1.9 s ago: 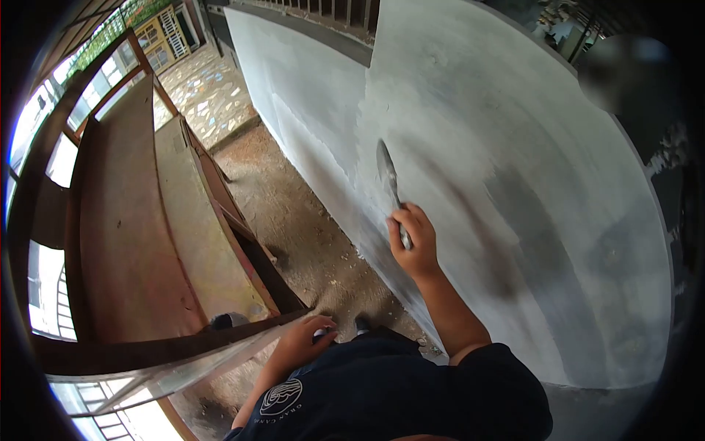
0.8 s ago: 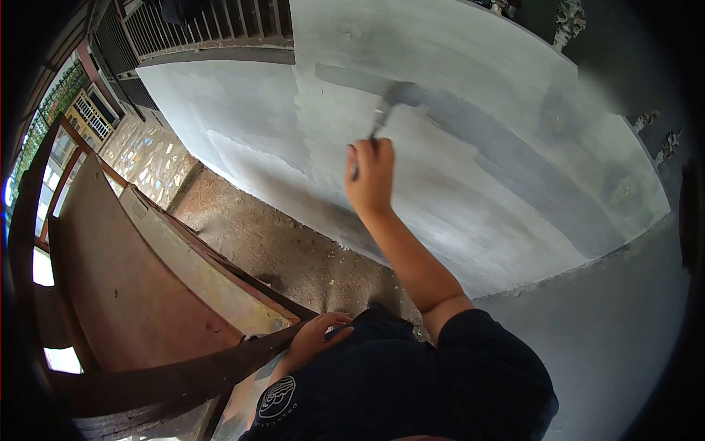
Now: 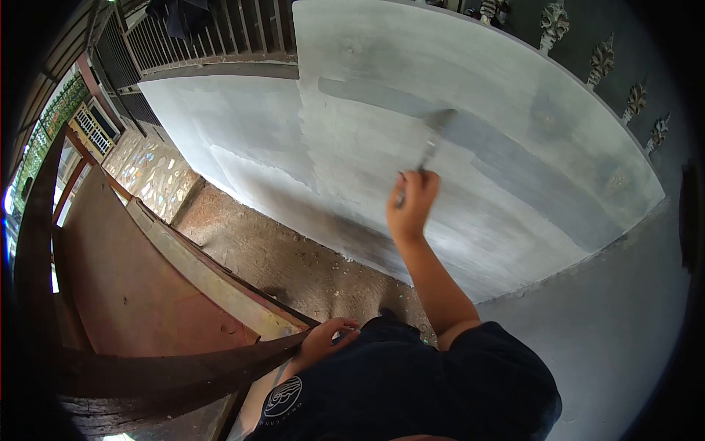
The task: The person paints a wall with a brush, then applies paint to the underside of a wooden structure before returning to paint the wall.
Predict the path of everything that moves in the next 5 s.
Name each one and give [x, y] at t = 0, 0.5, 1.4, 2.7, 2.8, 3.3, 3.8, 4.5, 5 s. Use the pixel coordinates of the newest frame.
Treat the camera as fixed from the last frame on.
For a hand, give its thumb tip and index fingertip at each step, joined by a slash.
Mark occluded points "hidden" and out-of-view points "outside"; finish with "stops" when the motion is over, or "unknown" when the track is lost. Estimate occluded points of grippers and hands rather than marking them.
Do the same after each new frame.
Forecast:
paintbrush coated in gray paint: [426, 154] [341, 113] [308, 115] [333, 130] [362, 142] [325, 141] [345, 138] [288, 141] [302, 134]
right hand: [400, 177]/[404, 177] [329, 134]/[333, 132] [293, 137]/[297, 135] [322, 149]/[324, 147] [345, 164]/[349, 162] [309, 165]/[313, 164] [330, 161]/[334, 157] [281, 164]/[285, 162] [298, 157]/[300, 153]

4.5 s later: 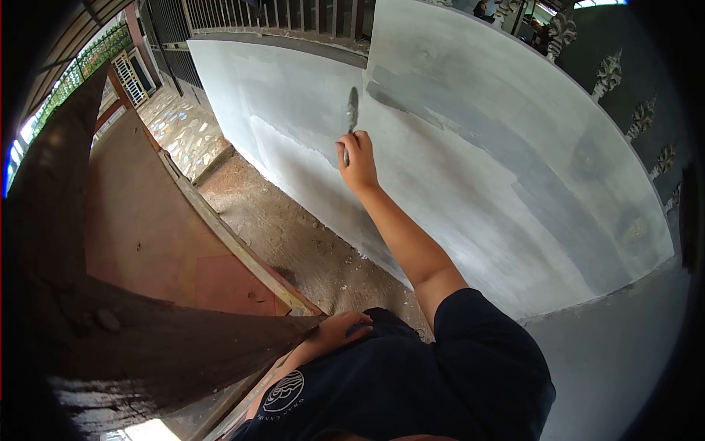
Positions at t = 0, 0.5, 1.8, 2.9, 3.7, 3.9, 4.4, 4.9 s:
paintbrush coated in gray paint: [350, 125] [367, 121] [370, 147] [444, 174] [395, 128] [395, 129] [362, 101] [375, 102]
right hand: [338, 145]/[343, 144] [358, 142]/[362, 139] [358, 165]/[363, 161] [411, 186]/[418, 182] [370, 147]/[376, 144] [369, 149]/[377, 145] [352, 119]/[357, 116] [351, 118]/[357, 115]

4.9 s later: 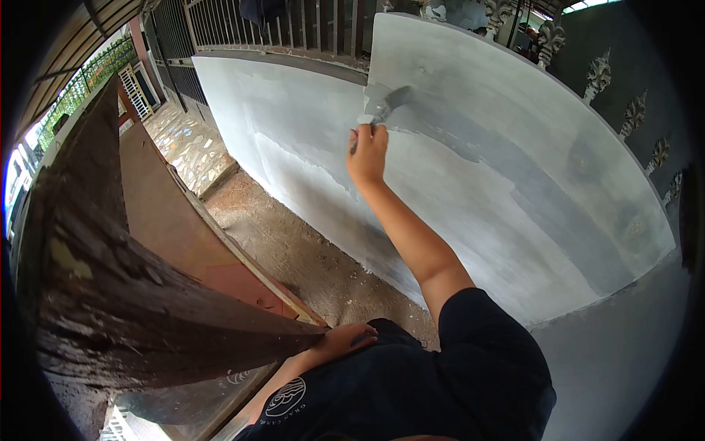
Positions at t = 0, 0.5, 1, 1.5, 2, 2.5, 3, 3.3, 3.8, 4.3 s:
paintbrush coated in gray paint: [376, 118] [375, 112] [385, 113] [394, 123] [365, 127] [359, 114] [384, 113] [371, 119] [395, 165] [372, 138]
right hand: [353, 133]/[359, 130] [357, 123]/[364, 121] [368, 121]/[374, 120] [374, 137]/[380, 136] [353, 140]/[358, 139] [351, 130]/[354, 128] [370, 125]/[376, 124] [364, 135]/[370, 132] [381, 186]/[386, 183] [361, 150]/[365, 149]

